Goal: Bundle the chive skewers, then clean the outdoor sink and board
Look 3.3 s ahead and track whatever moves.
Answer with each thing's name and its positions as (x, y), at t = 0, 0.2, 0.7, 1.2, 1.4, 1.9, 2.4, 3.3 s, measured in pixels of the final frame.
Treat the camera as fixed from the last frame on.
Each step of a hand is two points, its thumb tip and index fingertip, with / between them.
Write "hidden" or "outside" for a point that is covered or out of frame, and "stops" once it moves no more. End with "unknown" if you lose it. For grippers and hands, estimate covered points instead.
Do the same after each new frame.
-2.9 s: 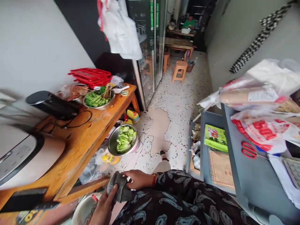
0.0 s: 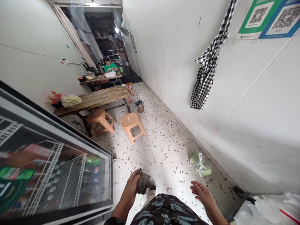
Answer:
grey cleaning cloth: (143, 182) (140, 160) (165, 140) (171, 119) (164, 116) (149, 97) (145, 91) (127, 82)
left hand: (142, 175)/(141, 171) (140, 156)/(142, 153) (165, 134)/(166, 133) (172, 114)/(172, 115) (161, 111)/(162, 114) (141, 100)/(140, 101) (137, 90)/(137, 95) (120, 82)/(121, 85)
right hand: (192, 183)/(190, 183) (172, 167)/(171, 168) (169, 147)/(171, 139) (172, 117)/(170, 121) (167, 112)/(164, 117) (154, 92)/(154, 96) (149, 86)/(150, 90) (130, 78)/(130, 82)

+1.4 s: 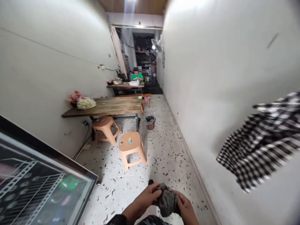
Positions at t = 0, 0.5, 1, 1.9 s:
grey cleaning cloth: (167, 200) (158, 132) (157, 117) (142, 98)
left hand: (164, 192)/(166, 191) (145, 134)/(144, 136) (147, 115)/(145, 121) (135, 96)/(135, 100)
right hand: (176, 193)/(169, 192) (167, 128)/(166, 131) (165, 112)/(164, 117) (147, 94)/(146, 98)

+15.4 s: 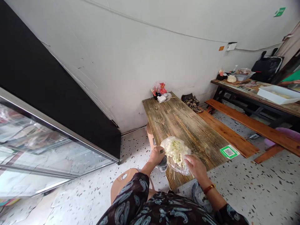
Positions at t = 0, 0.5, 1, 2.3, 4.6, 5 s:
grey cleaning cloth: (162, 164) (161, 159) (154, 176) hidden outside outside
clear plastic bag of cauliflower skewers: (176, 154) (175, 153) (166, 173) hidden outside outside
right hand: (186, 160)/(184, 156) (190, 145)/(188, 145) (159, 151)/(160, 155) unknown

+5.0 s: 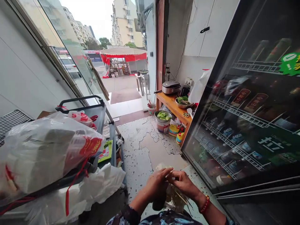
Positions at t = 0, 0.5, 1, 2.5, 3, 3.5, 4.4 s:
grey cleaning cloth: (159, 200) (153, 140) (145, 115) hidden hidden hidden (163, 90)
clear plastic bag of cauliflower skewers: (172, 191) (161, 137) (153, 115) (171, 88) stops
left hand: (164, 185)/(173, 170) (157, 132)/(159, 129) (152, 110)/(153, 112) (167, 87)/(168, 89) (166, 90)/(167, 91) (166, 91)/(166, 92) (166, 88)/(166, 90)
right hand: (166, 178)/(165, 183) (158, 131)/(158, 132) (152, 109)/(152, 111) (169, 88)/(168, 89) (167, 91)/(167, 92) stops

